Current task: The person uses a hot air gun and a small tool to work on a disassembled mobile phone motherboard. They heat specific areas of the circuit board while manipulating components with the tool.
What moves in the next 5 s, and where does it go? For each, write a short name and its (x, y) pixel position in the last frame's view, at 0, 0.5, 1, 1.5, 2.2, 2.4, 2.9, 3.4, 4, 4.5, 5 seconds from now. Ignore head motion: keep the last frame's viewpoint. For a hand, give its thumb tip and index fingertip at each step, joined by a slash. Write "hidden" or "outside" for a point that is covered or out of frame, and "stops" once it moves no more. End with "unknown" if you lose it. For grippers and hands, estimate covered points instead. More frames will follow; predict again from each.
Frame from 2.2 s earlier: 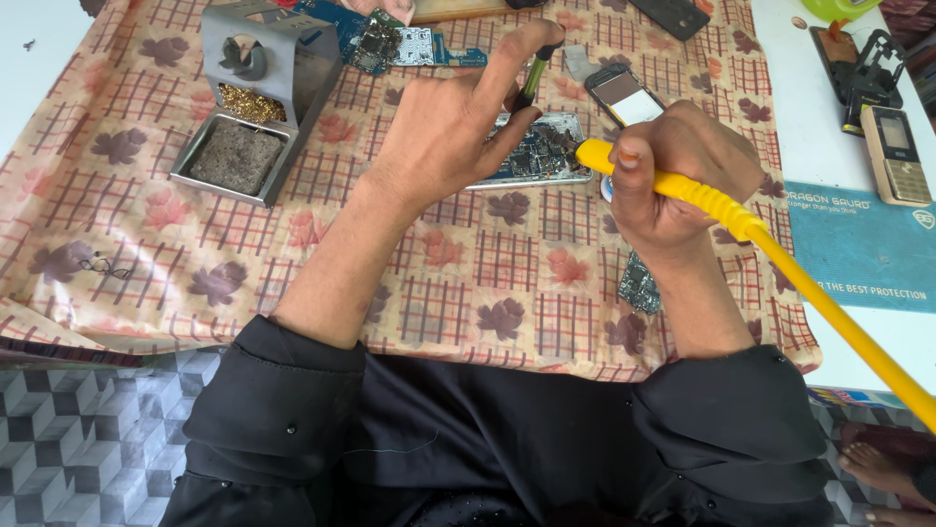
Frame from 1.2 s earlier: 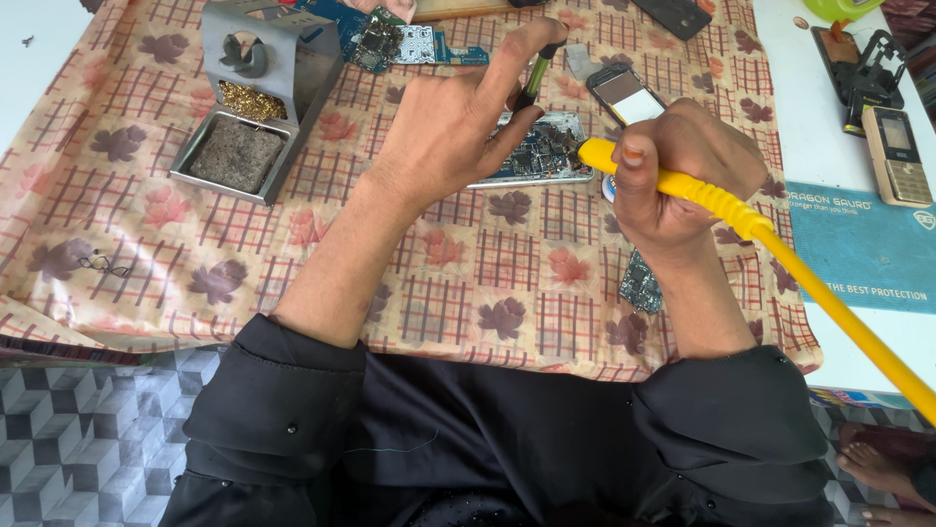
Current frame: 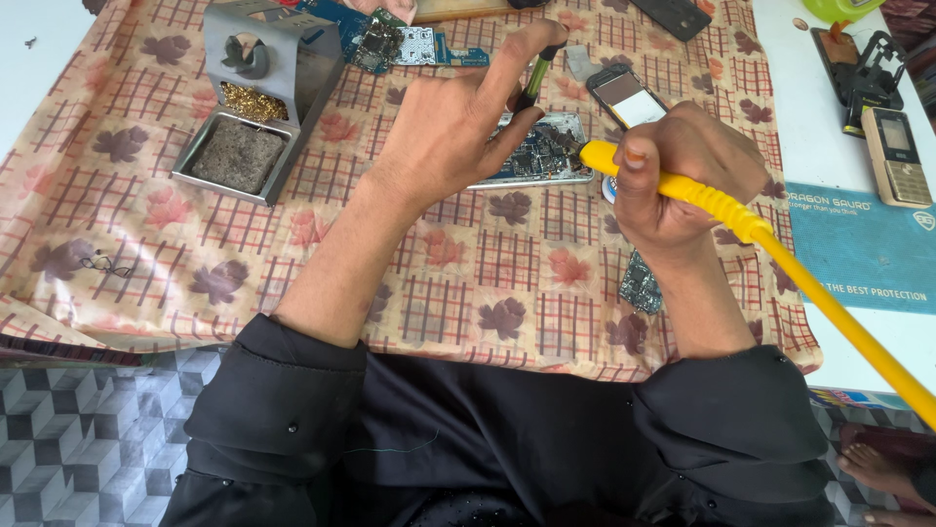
right hand: (629, 141)/(639, 159) (629, 145)/(638, 160) (632, 148)/(631, 160) (635, 151)/(633, 155) (625, 147)/(632, 155) (619, 151)/(627, 157) (617, 151)/(627, 157) (618, 139)/(631, 162) (618, 147)/(628, 161) (619, 139)/(626, 167) (643, 160)/(624, 164)

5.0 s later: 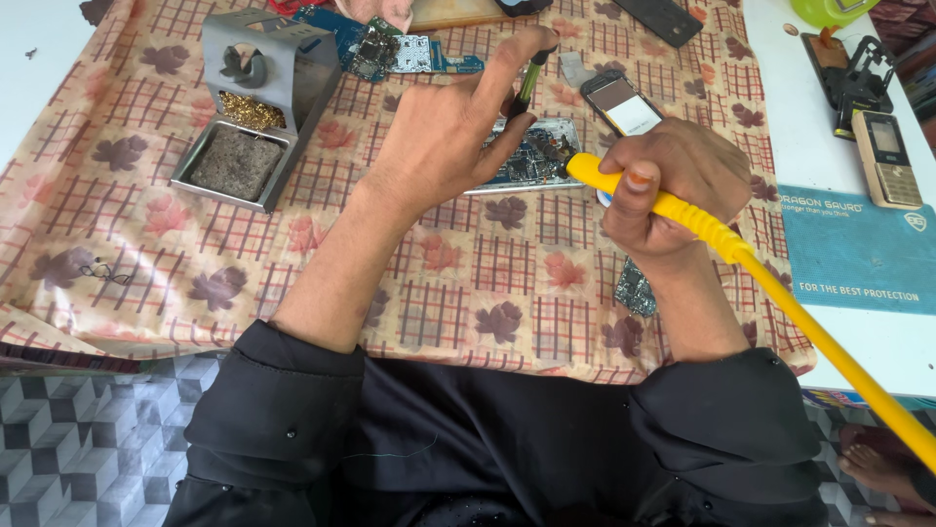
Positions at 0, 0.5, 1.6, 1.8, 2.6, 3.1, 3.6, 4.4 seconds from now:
left hand: (525, 111)/(532, 35) (524, 110)/(536, 27) (525, 110)/(535, 27) (524, 107)/(529, 19) stops
right hand: (636, 164)/(618, 168) (625, 155)/(624, 166) (610, 157)/(621, 168) (609, 153)/(624, 168) (608, 151)/(621, 168) (608, 152)/(625, 169) (611, 147)/(623, 168) (648, 141)/(642, 178)

